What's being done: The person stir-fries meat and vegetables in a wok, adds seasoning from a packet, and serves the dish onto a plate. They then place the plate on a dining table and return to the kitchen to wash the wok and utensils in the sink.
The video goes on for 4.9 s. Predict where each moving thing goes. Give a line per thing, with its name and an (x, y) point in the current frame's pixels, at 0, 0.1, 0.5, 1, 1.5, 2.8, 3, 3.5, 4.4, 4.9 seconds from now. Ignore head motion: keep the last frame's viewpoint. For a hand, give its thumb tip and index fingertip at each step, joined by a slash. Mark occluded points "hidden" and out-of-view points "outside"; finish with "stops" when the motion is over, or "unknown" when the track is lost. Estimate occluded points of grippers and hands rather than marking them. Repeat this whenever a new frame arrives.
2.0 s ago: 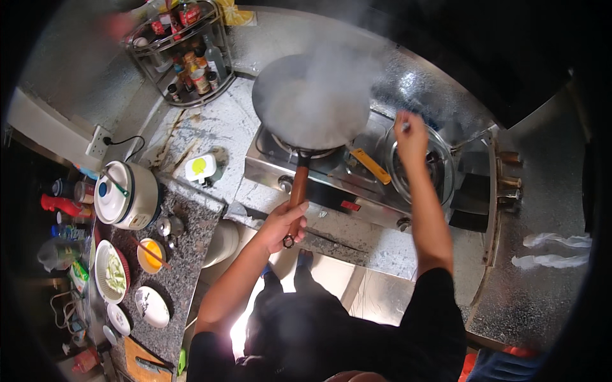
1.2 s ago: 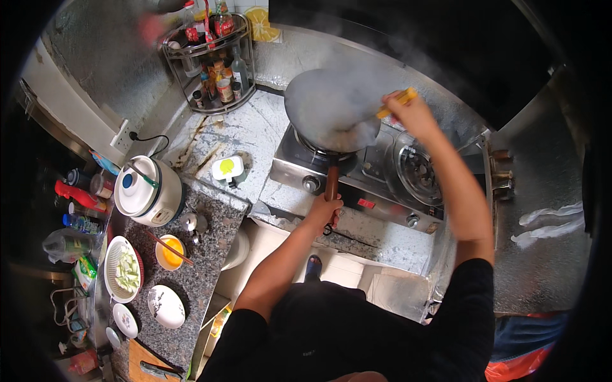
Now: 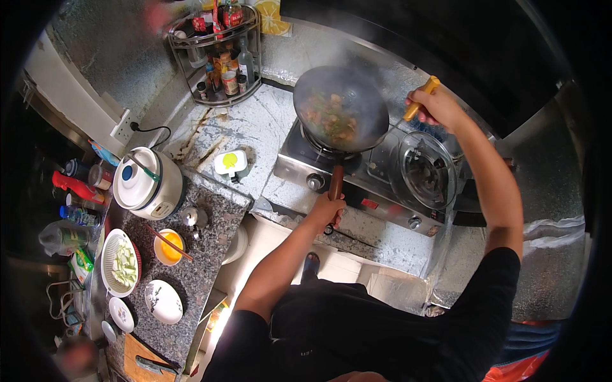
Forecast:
metal spatula with yellow handle: (402, 120) (380, 110) (398, 113) (375, 140) hidden hidden (355, 155) (355, 155) (365, 150) (370, 136)
left hand: (345, 204)/(343, 198) (347, 204)/(344, 198) (345, 203)/(341, 197) (331, 201)/(329, 201) (248, 323)/(246, 325) (238, 310)/(235, 312) (239, 328)/(236, 329) (239, 315)/(236, 316) (270, 275)/(269, 265) (344, 195)/(340, 200)
right hand: (411, 97)/(408, 105) (402, 93)/(395, 100) (405, 99)/(404, 101) (386, 158)/(379, 152) (268, 166)/(263, 157) (270, 88)/(279, 86) (296, 84)/(298, 73) (278, 125)/(280, 124) (364, 177)/(373, 161) (389, 159)/(385, 143)

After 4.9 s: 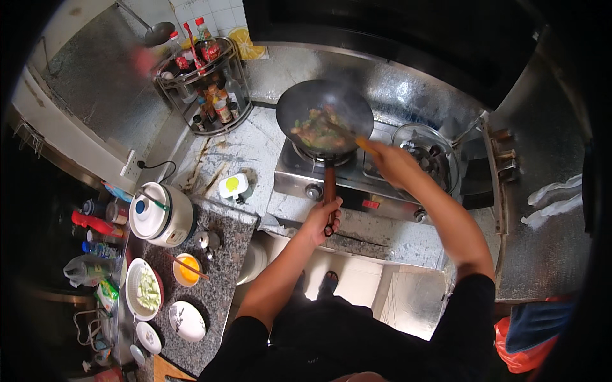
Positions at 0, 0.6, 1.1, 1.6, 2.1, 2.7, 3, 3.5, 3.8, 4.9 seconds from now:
black wok with wooden handle: (324, 117) (325, 117) (319, 121) (318, 123) (324, 134) (327, 123) stops
metal spatula with yellow handle: (356, 138) (397, 151) (481, 187) (483, 212) (475, 218) (391, 163) (372, 135) (404, 134) (391, 132) (352, 148)
left hand: (340, 200)/(338, 205) (334, 189)/(329, 193) (317, 222)/(309, 228) (308, 234)/(298, 243) (311, 246)/(304, 249) (325, 194)/(321, 197) (325, 191)/(329, 195) (282, 262)/(278, 261) (289, 287)/(285, 285) (272, 339)/(271, 336)
right hand: (376, 157)/(370, 143) (413, 192)/(415, 173) (476, 253)/(484, 232) (471, 269)/(482, 250) (465, 271)/(475, 253) (417, 178)/(414, 166) (398, 145)/(399, 139) (422, 164)/(418, 158) (407, 155)/(400, 154) (369, 162)/(373, 151)

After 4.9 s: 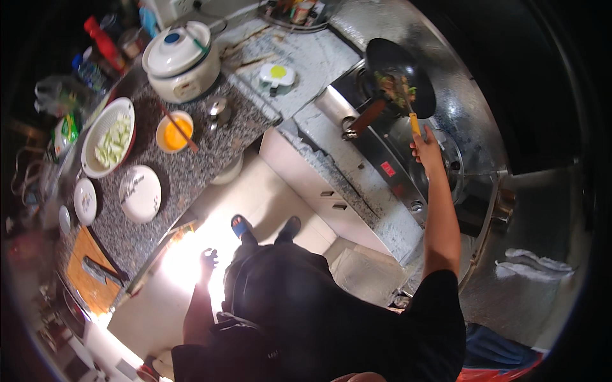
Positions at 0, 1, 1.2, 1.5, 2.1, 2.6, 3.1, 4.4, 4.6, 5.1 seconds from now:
black wok with wooden handle: (400, 78) (400, 78) (400, 78) (400, 78) (400, 78) (400, 78) (400, 78) (402, 80) (408, 65) (413, 69)
metal spatula with yellow handle: (411, 113) (416, 120) (416, 120) (416, 120) (416, 120) (416, 120) (413, 112) (479, 226) (484, 226) (488, 220)
left hand: (212, 253)/(211, 249) (224, 286)/(221, 287) (223, 288)/(221, 286) (219, 278)/(218, 278) (206, 285)/(205, 286) (202, 261)/(202, 260) (306, 142)/(301, 140) (386, 125)/(376, 128) (376, 131)/(368, 132) (372, 140)/(364, 143)
right hand: (416, 133)/(420, 129) (342, 189)/(345, 196) (341, 184)/(344, 189) (347, 183)/(348, 188) (347, 156)/(353, 161) (384, 181)/(387, 185) (409, 149)/(424, 136) (453, 258)/(464, 250) (455, 265)/(465, 259) (458, 258)/(468, 252)

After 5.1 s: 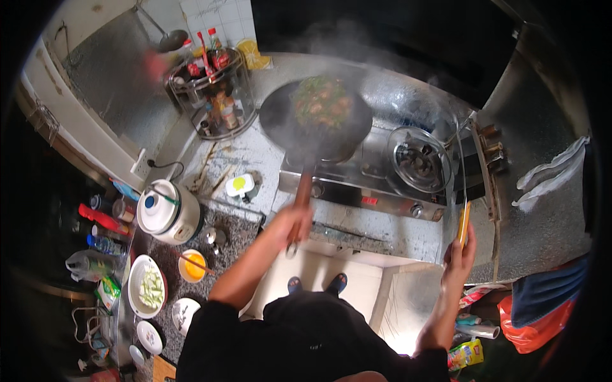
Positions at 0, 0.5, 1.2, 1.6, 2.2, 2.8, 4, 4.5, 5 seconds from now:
metal spatula with yellow handle: (465, 186) (450, 182) (384, 146) (384, 145) (388, 142) (386, 109) (350, 139) (359, 140) (376, 117)
white plate with dark floral pattern: (185, 315) (185, 315) (185, 315) (185, 315) (185, 315) (185, 315) (182, 296) (240, 160) (295, 121)
left hand: (313, 209)/(309, 215) (310, 222)/(307, 225) (335, 183)/(332, 187) (319, 187)/(331, 194) (321, 195)/(313, 196) (278, 267)/(275, 267) (193, 322)/(190, 316) (226, 182)/(222, 179) (280, 132)/(275, 130)
right hand: (458, 240)/(468, 225) (446, 240)/(456, 223) (414, 177)/(410, 163) (409, 167)/(405, 156) (413, 157)/(407, 149) (403, 85)/(400, 85) (372, 141)/(367, 142) (386, 146)/(380, 146) (417, 118)/(408, 120)

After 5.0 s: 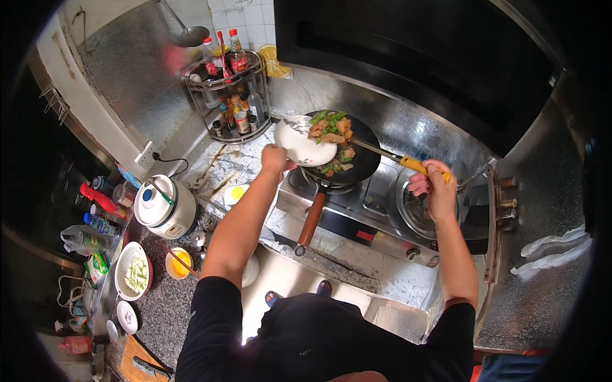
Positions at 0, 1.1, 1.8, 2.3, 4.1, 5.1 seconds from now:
metal spatula with yellow handle: (387, 154) (396, 137) (377, 154) (358, 165) (411, 119) (369, 154)
white plate with dark floral pattern: (305, 140) (279, 152) (264, 163) (274, 155) (311, 140) (259, 158)
left hand: (286, 151)/(282, 147) (257, 170)/(257, 166) (239, 182)/(242, 176) (248, 174)/(251, 170) (289, 159)/(290, 155) (237, 179)/(238, 173)
right hand: (431, 165)/(421, 164) (410, 116)/(407, 120) (408, 134)/(400, 141) (379, 177)/(373, 175) (451, 112)/(442, 113) (408, 139)/(400, 144)

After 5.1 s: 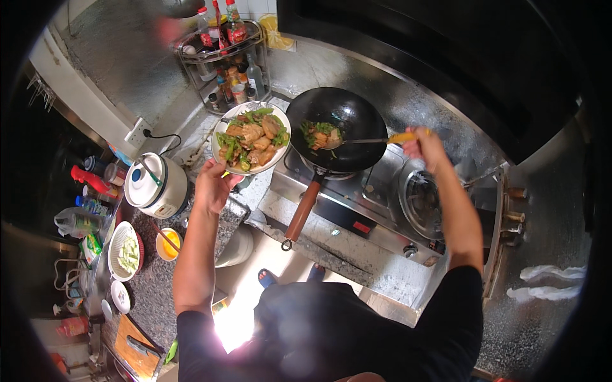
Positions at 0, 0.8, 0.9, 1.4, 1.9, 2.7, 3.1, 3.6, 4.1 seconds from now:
metal spatula with yellow handle: (373, 140) (394, 132) (400, 124) (387, 99) (406, 44) (350, 117) (398, 123) (396, 135) (356, 139)
white plate with dark floral pattern: (251, 138) (280, 136) (287, 134) (310, 133) (317, 129) (258, 144) (246, 147) (246, 146) (252, 139)
left hand: (223, 162)/(225, 155) (255, 154)/(254, 149) (262, 152)/(260, 147) (285, 148)/(283, 143) (292, 146)/(292, 141) (233, 169)/(234, 162) (223, 172)/(223, 166) (222, 166)/(223, 160) (229, 152)/(230, 149)
right hand: (417, 130)/(408, 133) (442, 145)/(434, 144) (455, 135)/(445, 134) (442, 59)/(431, 71) outside/(447, 5) (375, 116)/(371, 117) (422, 95)/(416, 101) (436, 109)/(429, 118) (413, 140)/(405, 142)

